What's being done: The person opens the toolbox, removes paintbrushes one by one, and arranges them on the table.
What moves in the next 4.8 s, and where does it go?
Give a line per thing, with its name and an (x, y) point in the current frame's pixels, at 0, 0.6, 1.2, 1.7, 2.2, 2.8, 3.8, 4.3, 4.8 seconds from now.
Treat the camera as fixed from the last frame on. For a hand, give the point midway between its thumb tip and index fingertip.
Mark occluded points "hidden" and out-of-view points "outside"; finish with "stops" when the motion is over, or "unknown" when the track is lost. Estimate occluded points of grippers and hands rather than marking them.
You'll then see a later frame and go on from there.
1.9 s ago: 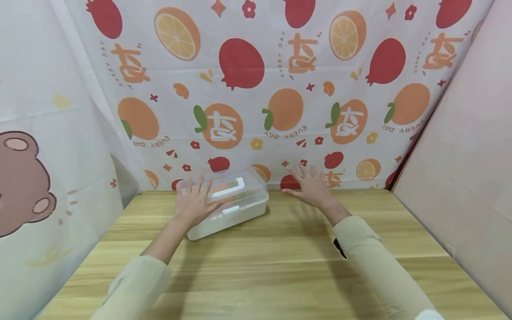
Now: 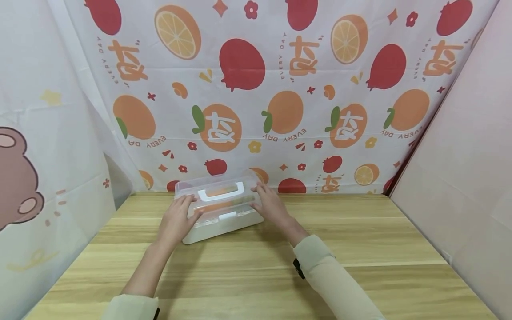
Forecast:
white plastic toolbox with clear lid: (221, 209) (224, 213) (228, 215) (233, 215) (240, 219) (247, 221) (254, 221) (259, 220) (261, 224)
left hand: (186, 207) (187, 212) (190, 213) (195, 214) (201, 218) (207, 220) (215, 221) (220, 221) (223, 226)
right hand: (237, 197) (242, 204) (246, 208) (248, 208) (256, 214) (263, 218) (271, 220) (276, 220) (279, 224)

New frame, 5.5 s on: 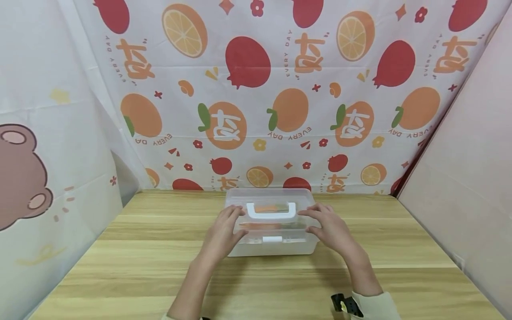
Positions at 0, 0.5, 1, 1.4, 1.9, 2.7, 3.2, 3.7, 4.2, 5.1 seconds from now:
white plastic toolbox with clear lid: (271, 224) (274, 224) (276, 225) (277, 227) (278, 228) (281, 232) (282, 232) (285, 235) stops
left hand: (233, 224) (236, 225) (237, 227) (238, 229) (239, 231) (241, 236) (241, 237) (244, 240) (239, 230) (240, 235)
right hand: (289, 224) (292, 224) (295, 226) (296, 228) (297, 228) (300, 233) (301, 234) (304, 237) (302, 232) (305, 231)

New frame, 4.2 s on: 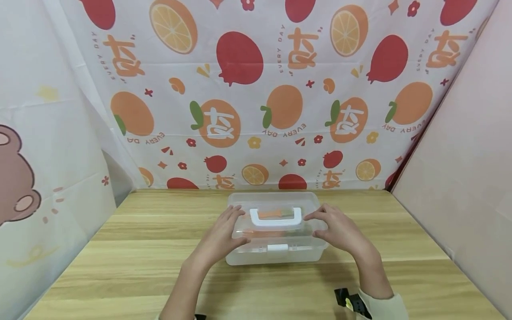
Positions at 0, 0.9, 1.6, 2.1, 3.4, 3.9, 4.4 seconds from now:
right hand: (296, 229) (299, 228) (269, 250) (264, 258) (270, 254) (271, 255) (272, 259)

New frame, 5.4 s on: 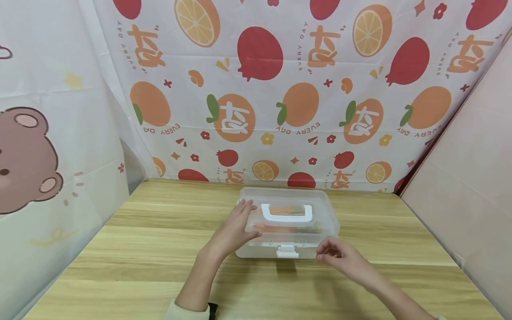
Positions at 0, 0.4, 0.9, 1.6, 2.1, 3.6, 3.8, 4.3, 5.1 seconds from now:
right hand: (305, 256) (312, 234) (300, 232) (300, 232) (301, 229) (302, 207) (302, 203) (304, 197) (306, 191)

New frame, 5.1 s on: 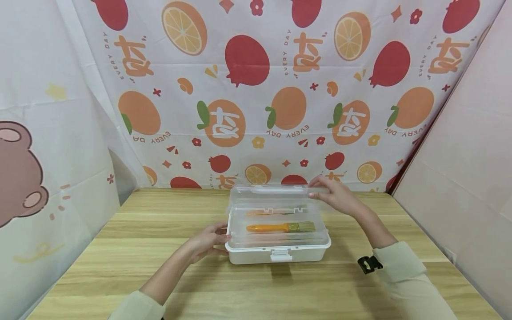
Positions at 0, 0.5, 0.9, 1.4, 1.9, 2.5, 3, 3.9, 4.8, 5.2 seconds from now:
white plastic toolbox with clear lid: (278, 227) (278, 226) (276, 222) (279, 222) (277, 219) stops
right hand: (296, 191) (295, 186) (292, 178) (298, 173) (299, 170) (310, 170) (312, 169) (305, 180) (300, 184) (297, 186)

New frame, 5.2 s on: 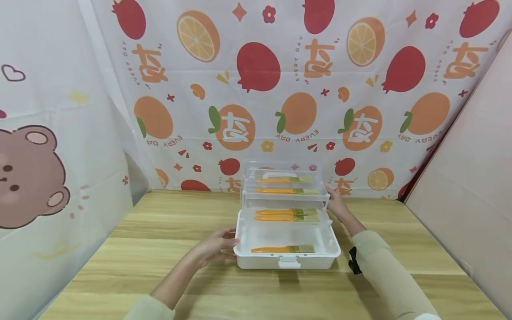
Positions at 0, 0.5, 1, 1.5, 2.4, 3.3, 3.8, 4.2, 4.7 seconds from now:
left hand: (225, 235) (226, 237) (225, 240) (225, 240) (225, 239) (225, 238) (226, 234) (249, 236) (264, 246)
right hand: (307, 191) (308, 194) (311, 205) (308, 204) (317, 229) stops

